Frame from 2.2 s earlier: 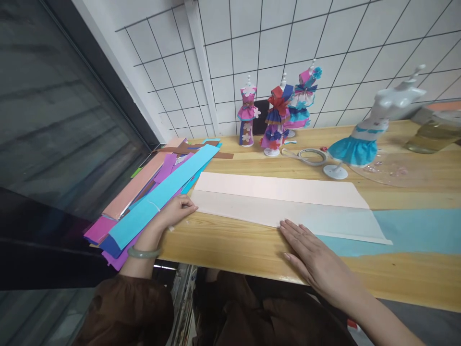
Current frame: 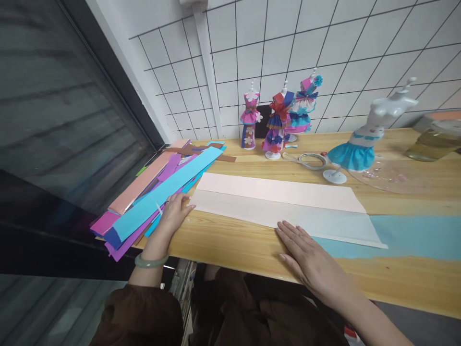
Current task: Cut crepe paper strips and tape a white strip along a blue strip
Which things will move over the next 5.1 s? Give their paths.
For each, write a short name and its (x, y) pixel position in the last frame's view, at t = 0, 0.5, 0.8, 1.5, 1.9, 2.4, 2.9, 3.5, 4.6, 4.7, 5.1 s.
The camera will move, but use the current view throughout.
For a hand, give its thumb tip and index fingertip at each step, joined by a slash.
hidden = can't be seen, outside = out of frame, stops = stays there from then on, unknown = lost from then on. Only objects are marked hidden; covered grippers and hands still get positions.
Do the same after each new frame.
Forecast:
left hand: (194, 205)/(190, 199) (198, 207)/(202, 210) (202, 211)/(204, 213) (273, 271)/(270, 235) (270, 261)/(262, 227) (267, 254)/(255, 225) (257, 246)/(247, 220) (238, 237)/(231, 216) (213, 226)/(206, 211) stops

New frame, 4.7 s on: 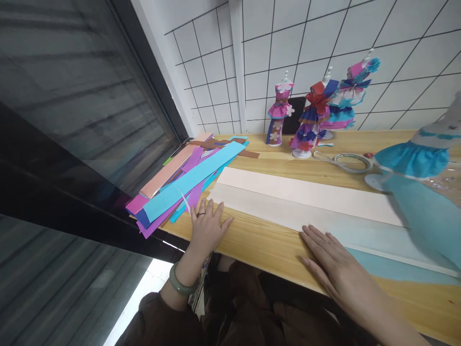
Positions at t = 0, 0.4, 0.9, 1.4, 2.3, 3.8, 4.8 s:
pale pink and white crepe paper strip: (313, 207) (313, 207) (310, 205) (305, 205) (299, 202) (299, 203) (303, 206)
left hand: (231, 219)/(224, 203) (231, 219)/(223, 203) (231, 215)/(219, 197) (244, 206)/(220, 192) (246, 208)/(222, 195) (246, 208)/(222, 196) (332, 272)/(316, 231)
right hand: (303, 264)/(298, 234) (303, 264)/(298, 234) (304, 260)/(300, 233) (306, 258)/(303, 235) (414, 300)/(422, 271) (412, 300)/(419, 264) (434, 320)/(410, 279)

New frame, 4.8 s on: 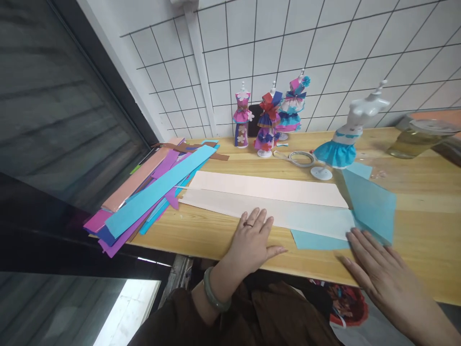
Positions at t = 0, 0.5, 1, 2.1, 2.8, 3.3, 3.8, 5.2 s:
pale pink and white crepe paper strip: (265, 200) (271, 201) (269, 200) (253, 196) (253, 196) (255, 195) (252, 196) (258, 194)
light blue crepe paper strip: (375, 211) (375, 211) (375, 211) (386, 207) (409, 212) (429, 213) (457, 217) (460, 218)
black and yellow thread snips: (367, 217) (367, 217) (367, 217) (367, 217) (367, 217) (367, 217) (367, 217) (408, 253)
left hand: (287, 253)/(275, 220) (217, 221)/(208, 202) (196, 212)/(187, 197) (228, 219)/(225, 201) (227, 219)/(225, 201) (248, 228)/(248, 209) (246, 227)/(248, 209) (328, 239)/(322, 233)
right hand: (354, 274)/(342, 246) (357, 274)/(340, 247) (348, 273)/(344, 241) (386, 238)/(395, 222) (456, 219)/(444, 201) (371, 226)/(359, 207) (406, 230)/(392, 208) (406, 264)/(398, 256)

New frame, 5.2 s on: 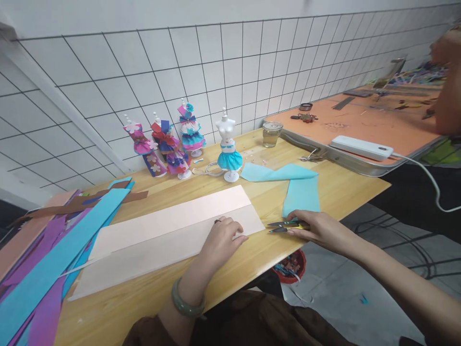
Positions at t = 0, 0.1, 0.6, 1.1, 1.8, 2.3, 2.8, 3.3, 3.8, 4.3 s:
pale pink and white crepe paper strip: (180, 229) (180, 228) (180, 228) (178, 229) (177, 230) (180, 229) (181, 230) (184, 230) (180, 233) (172, 219)
black and yellow thread snips: (284, 227) (284, 227) (282, 220) (261, 228) (253, 228) (251, 230) (238, 228) (222, 226) stops
left hand: (248, 239)/(244, 236) (248, 239)/(244, 239) (247, 239)/(248, 233) (244, 237)/(249, 225) (241, 237)/(248, 221) (242, 238)/(248, 222) (248, 242)/(249, 241) (250, 243)/(249, 239) (243, 247)/(245, 243) unknown
right hand: (290, 231)/(288, 224) (290, 232)/(289, 224) (289, 225)/(288, 221) (268, 231)/(259, 230) (265, 230)/(259, 232) (264, 228)/(259, 229) unknown

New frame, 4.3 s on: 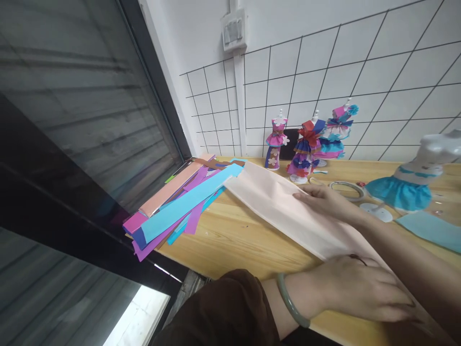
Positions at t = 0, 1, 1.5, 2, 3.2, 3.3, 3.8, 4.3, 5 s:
pale pink and white crepe paper strip: (295, 211) (264, 197) (259, 206) (260, 197) (264, 195) stops
black and yellow thread snips: outside outside outside outside (452, 268) (454, 268) (359, 257) (315, 228) (310, 227)
right hand: (297, 197)/(289, 197) (263, 169)/(265, 161) (282, 210)/(275, 200) (347, 303)/(327, 273) outside/(453, 283) outside (368, 257)/(353, 266) (301, 238)/(316, 258) (297, 242)/(298, 248)

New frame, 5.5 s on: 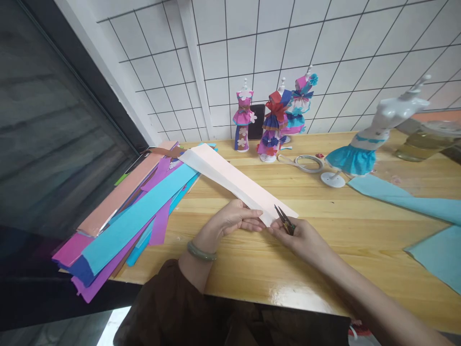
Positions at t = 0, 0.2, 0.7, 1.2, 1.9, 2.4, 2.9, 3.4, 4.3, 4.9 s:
black and yellow thread snips: (287, 223) (291, 222) (296, 223) (302, 222) (303, 222) (293, 228) (300, 224) (301, 221) (303, 222) (314, 233)
left hand: (264, 215)/(267, 212) (265, 215)/(268, 212) (266, 218)/(268, 209) (266, 215)/(269, 209) (268, 214)/(268, 210) (272, 217)/(274, 217) (273, 218)/(274, 218) (274, 219)/(275, 220) (275, 223)/(276, 218) (276, 226)/(276, 223)
right hand: (270, 228)/(273, 231) (272, 226)/(273, 229) (274, 228)/(282, 240) (277, 227)/(282, 240) (279, 226)/(290, 248) (272, 232)/(274, 237) (275, 228)/(279, 231) (276, 226)/(279, 224) (279, 227)/(282, 223) (283, 229)/(290, 225)

